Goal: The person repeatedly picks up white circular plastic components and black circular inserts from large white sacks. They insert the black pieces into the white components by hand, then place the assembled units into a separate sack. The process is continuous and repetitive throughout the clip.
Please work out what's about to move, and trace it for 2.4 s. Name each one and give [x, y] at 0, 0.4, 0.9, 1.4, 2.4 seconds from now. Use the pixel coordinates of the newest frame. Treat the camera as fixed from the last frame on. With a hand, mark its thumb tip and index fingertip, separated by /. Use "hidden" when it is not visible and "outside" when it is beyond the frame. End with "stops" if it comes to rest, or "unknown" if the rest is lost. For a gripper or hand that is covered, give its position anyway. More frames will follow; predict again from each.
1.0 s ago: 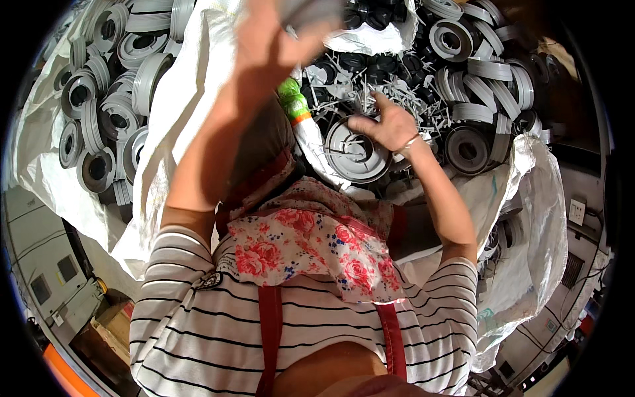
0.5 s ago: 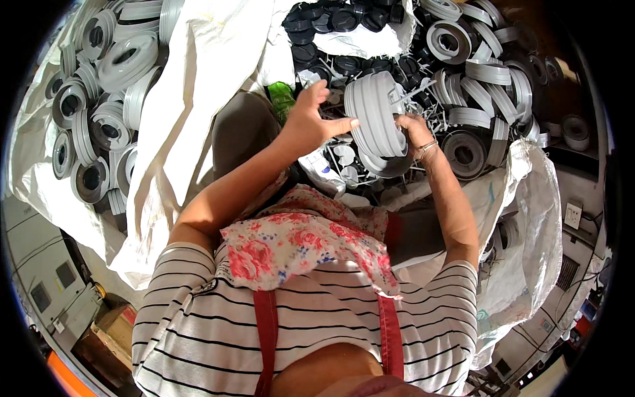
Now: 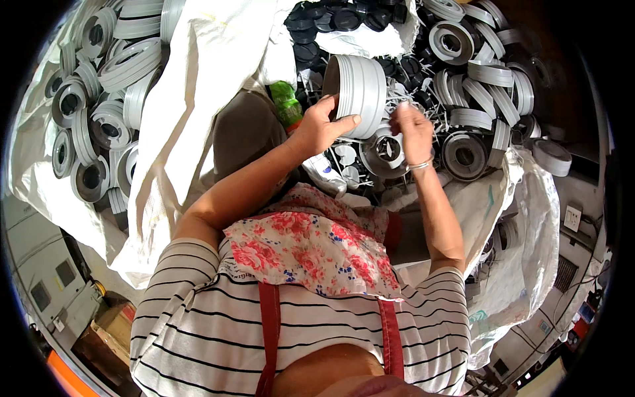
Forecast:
stack of grey plastic rings: [356, 95] [353, 99] [370, 110] [374, 121] [349, 133]
left hand: [355, 116]/[358, 104] [351, 106]/[352, 107] [358, 101]/[365, 102] [359, 102]/[355, 110] [328, 94]/[339, 108]
right hand: [396, 106]/[390, 115] [372, 120]/[380, 127] [376, 114]/[383, 98] [397, 113]/[389, 107] [367, 148]/[374, 157]

